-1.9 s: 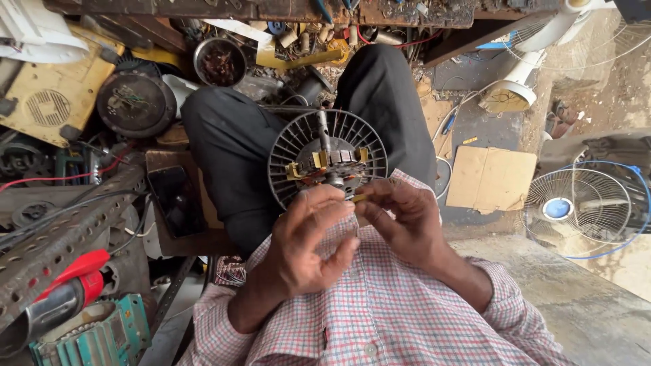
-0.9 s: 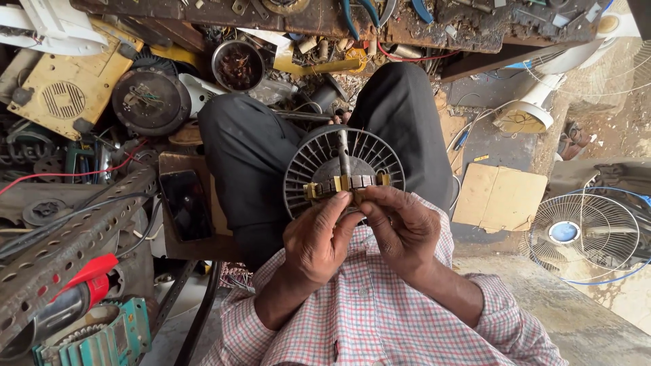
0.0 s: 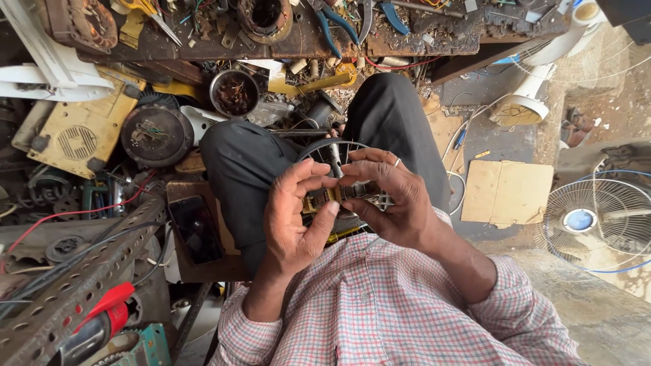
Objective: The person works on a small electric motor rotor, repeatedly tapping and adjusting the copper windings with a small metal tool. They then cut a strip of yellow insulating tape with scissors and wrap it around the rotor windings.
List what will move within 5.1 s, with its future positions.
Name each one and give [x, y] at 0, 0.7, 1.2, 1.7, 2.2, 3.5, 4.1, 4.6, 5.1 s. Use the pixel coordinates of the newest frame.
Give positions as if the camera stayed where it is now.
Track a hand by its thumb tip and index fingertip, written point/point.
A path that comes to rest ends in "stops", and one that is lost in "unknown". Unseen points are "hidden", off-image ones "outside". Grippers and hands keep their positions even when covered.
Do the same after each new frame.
small motor rotor with metal shaft and copper windings: [339, 194] [352, 190] [351, 190] [351, 191] [338, 196] [334, 188] [320, 185] [332, 181] [327, 173]
left hand: [335, 203]/[312, 160] [333, 196]/[344, 189] [341, 202]/[337, 199] [341, 208]/[316, 220] [349, 209]/[334, 161] [320, 194]/[316, 174] [322, 164]/[315, 155] [324, 153]/[319, 142] [312, 147]/[307, 139]
right hand: [342, 205]/[346, 166] [337, 212]/[337, 164] [338, 214]/[337, 167] [342, 217]/[337, 171] [348, 214]/[343, 190] [342, 214]/[337, 186] [326, 187]/[326, 180] [343, 191]/[347, 182] [343, 184]/[342, 174]

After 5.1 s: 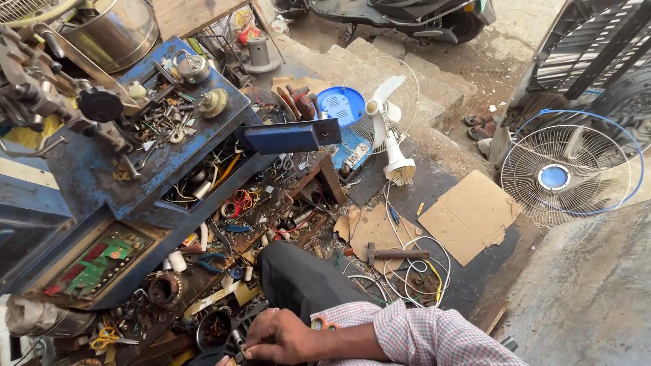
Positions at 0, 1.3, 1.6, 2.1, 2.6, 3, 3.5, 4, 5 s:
small motor rotor with metal shaft and copper windings: [242, 354] hidden [264, 350] [284, 350] [270, 359] [270, 358] [244, 365] [264, 360] outside
left hand: [241, 338]/[232, 337] [265, 350]/[250, 348] outside outside outside [240, 350]/[239, 355] outside outside outside
right hand: [243, 357]/[243, 349] [283, 351]/[267, 335] [269, 310]/[253, 299] [279, 335]/[265, 354] [284, 318]/[288, 324] [229, 332]/[233, 321] [212, 344]/[214, 332] [255, 305]/[256, 299] [266, 327]/[263, 325]

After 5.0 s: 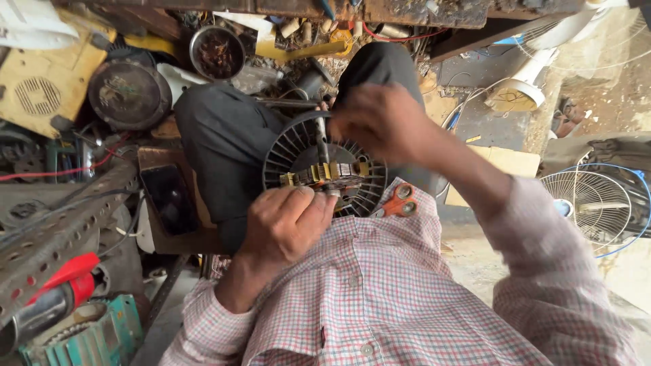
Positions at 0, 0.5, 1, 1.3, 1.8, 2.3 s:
left hand: [335, 205]/[324, 205] [340, 171]/[338, 166] [343, 139]/[339, 133] [314, 186]/[310, 174] [325, 185]/[301, 140] [322, 180]/[296, 131]
right hand: [347, 143]/[348, 138] [352, 214]/[364, 213] [369, 205]/[370, 211] [346, 121]/[344, 116] [359, 110]/[361, 100] [339, 181]/[350, 156]

